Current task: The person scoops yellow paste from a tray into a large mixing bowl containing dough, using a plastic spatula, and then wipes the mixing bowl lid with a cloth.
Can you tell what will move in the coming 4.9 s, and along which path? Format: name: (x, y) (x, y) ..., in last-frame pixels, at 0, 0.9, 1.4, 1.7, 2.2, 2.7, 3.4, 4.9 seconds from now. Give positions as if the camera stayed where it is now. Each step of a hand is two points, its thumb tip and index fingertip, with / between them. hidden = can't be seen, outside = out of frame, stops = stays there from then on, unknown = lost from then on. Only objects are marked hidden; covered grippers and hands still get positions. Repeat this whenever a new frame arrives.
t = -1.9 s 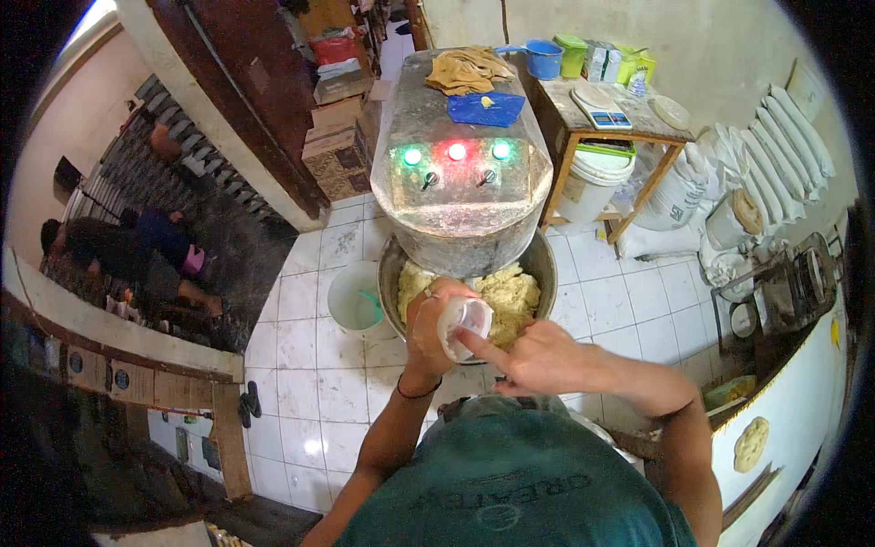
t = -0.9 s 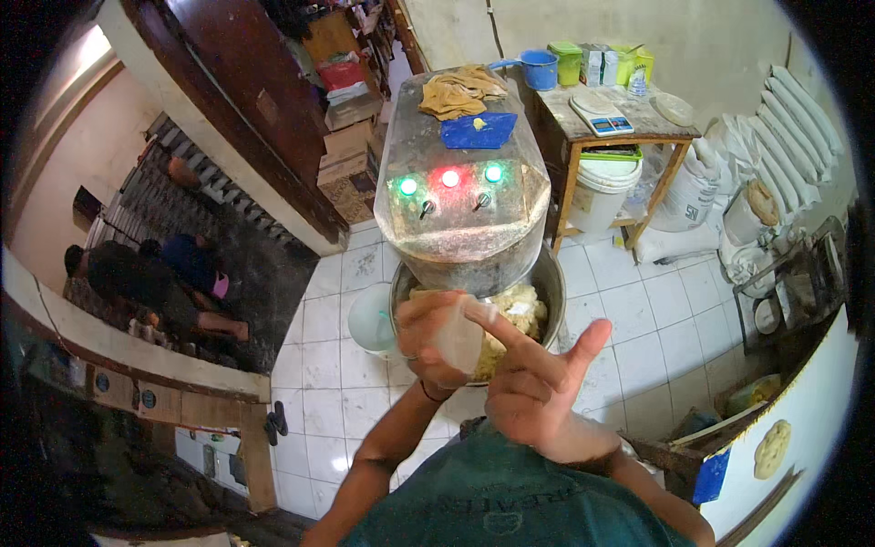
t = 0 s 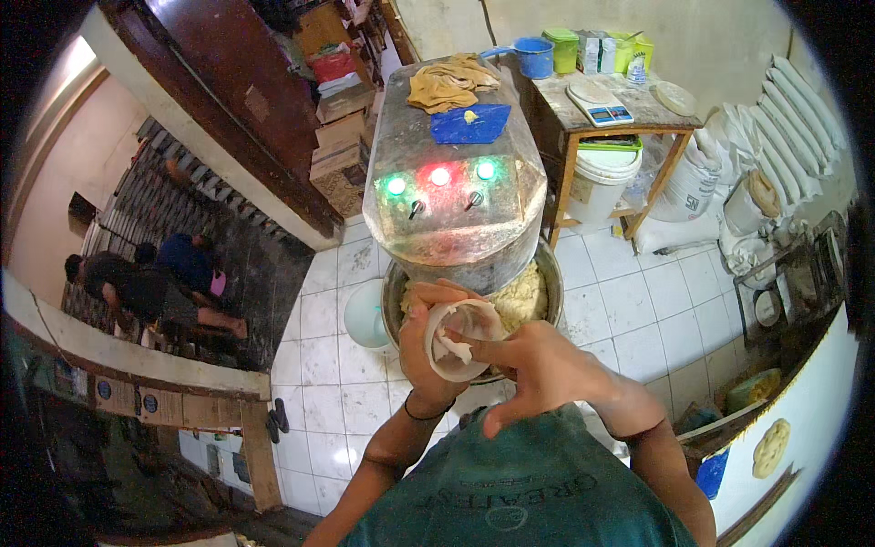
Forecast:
small translucent plastic cup: (462, 341) (432, 297) (415, 495) (395, 516) (382, 477) (388, 360) (511, 390) (405, 503)
left hand: (460, 315)/(456, 298) (433, 280)/(430, 268) (409, 488)/(408, 485) (405, 513)/(407, 512) (368, 474)/(377, 471) (362, 358)/(381, 344) (485, 404)/(501, 375) (393, 503)/(400, 495)
right hand: (489, 422)/(474, 359) (602, 251)/(486, 286) (477, 370)/(478, 367) (434, 349)/(445, 341) (461, 351)/(459, 343) (390, 384)/(408, 331) (594, 380)/(526, 366) (491, 356)/(490, 352)

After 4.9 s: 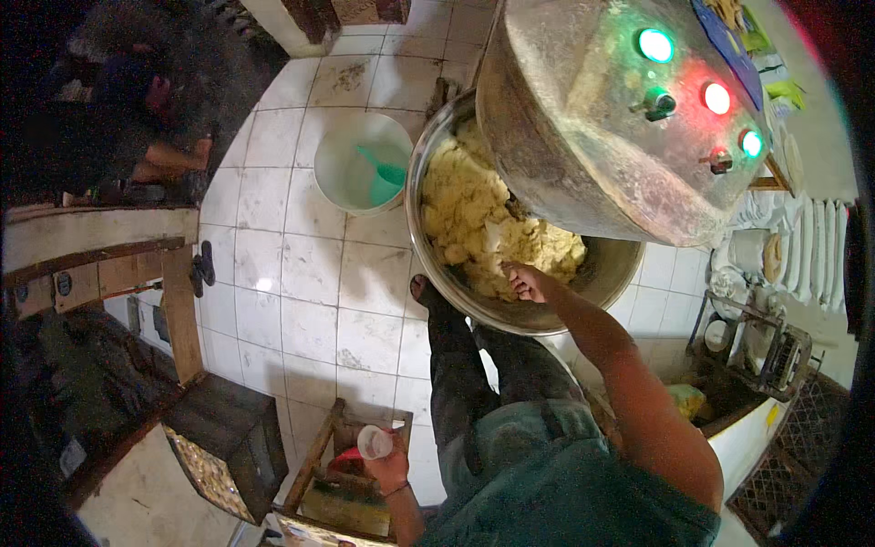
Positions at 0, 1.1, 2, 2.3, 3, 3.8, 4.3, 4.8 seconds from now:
small translucent plastic cup: (375, 443) (496, 366) (584, 417) (580, 420) (367, 419) (439, 361) (715, 304) (789, 121)
left hand: (360, 442)/(368, 432) (455, 351)/(486, 338) (539, 407)/(580, 383) (533, 422)/(571, 385) (385, 409)/(370, 402) (411, 370)/(433, 333) (717, 333)/(712, 289) (797, 136)/(788, 112)
right hand: (510, 277)/(503, 266) (563, 433)/(540, 367) (605, 446)/(582, 418) (593, 454)/(559, 425) (529, 277)/(519, 260) (582, 279)/(555, 276) (666, 350)/(657, 342) (633, 369)/(626, 369)

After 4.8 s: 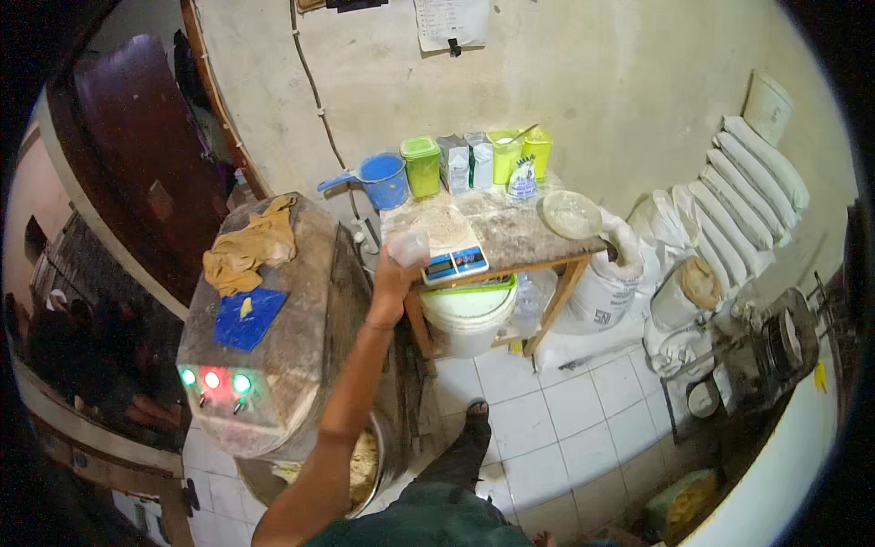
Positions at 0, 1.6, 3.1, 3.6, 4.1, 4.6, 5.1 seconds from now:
mustard-yellow cloth: (250, 248) (264, 238) (242, 237) (252, 241) (263, 233) (246, 236) (248, 227)
left hand: (421, 253)/(412, 237) (235, 242)/(228, 237) (214, 247)/(223, 230) (231, 241)/(241, 229) (261, 251)/(259, 235) (248, 227)/(247, 220) (218, 228)/(235, 214)
right hand: (549, 530)/(539, 533) (368, 211)/(341, 197) (272, 205)/(235, 207) (286, 196)/(247, 202) (290, 197)/(263, 194) (269, 212)/(242, 208) (263, 237)/(256, 255)

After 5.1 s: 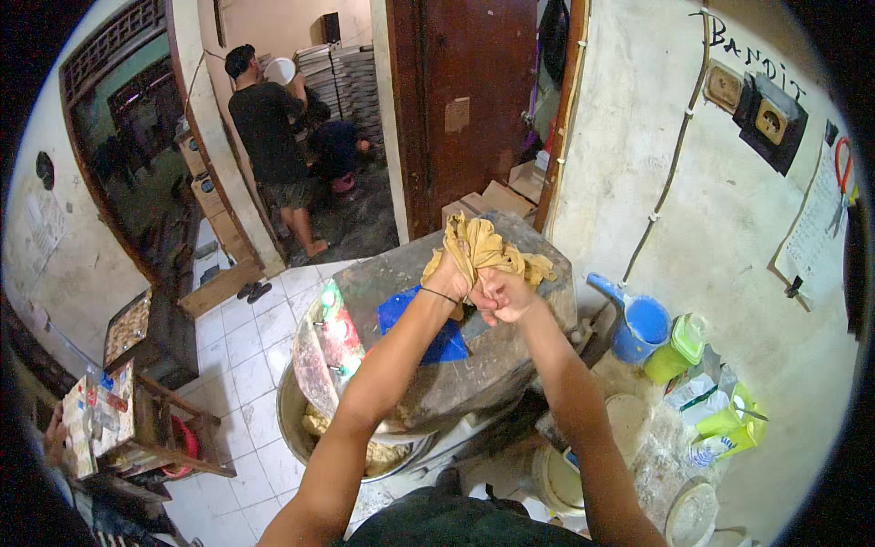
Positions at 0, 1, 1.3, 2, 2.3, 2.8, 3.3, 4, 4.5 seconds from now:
mustard-yellow cloth: (484, 252) (501, 258) (500, 256) (498, 257) (492, 259) (491, 244) (486, 262) (478, 270) (478, 270)
left hand: (458, 219)/(485, 225) (502, 205)/(514, 213) (489, 188)/(506, 198) (515, 213)/(517, 205) (512, 228)/(519, 214) (504, 191)/(496, 184) (482, 256)/(483, 239) outside unknown
right hand: (487, 286)/(466, 289) (503, 283)/(504, 260) (600, 201)/(559, 178) (581, 175)/(546, 140) (578, 168)/(546, 129) (598, 159)/(582, 105) (596, 234)/(568, 228) outside outside

